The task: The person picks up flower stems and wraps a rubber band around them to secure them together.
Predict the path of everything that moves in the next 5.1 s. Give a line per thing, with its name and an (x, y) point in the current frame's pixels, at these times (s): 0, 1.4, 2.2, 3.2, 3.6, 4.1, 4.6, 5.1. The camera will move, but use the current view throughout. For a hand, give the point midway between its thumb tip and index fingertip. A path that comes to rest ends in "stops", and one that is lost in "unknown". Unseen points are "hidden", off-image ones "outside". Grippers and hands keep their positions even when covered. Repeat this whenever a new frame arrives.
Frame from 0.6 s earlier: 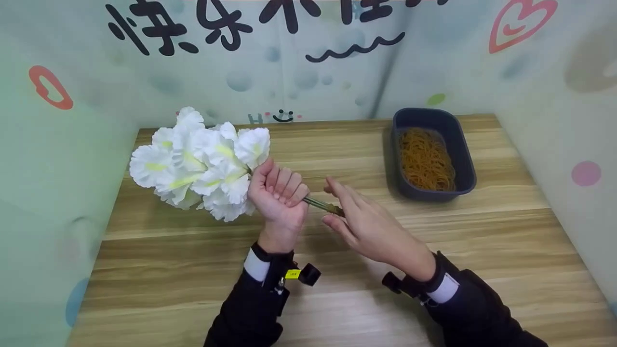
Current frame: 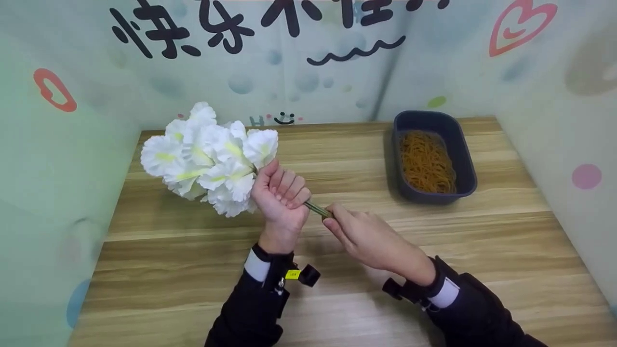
bunch of white artificial flowers: (238, 164) (299, 138) (318, 147) (324, 176) (323, 178) stops
left hand: (273, 169) (323, 153) (320, 180) (324, 195) (324, 201) (323, 206) stops
right hand: (325, 215) (332, 213) (333, 217) (330, 228) (331, 233) (331, 238) stops

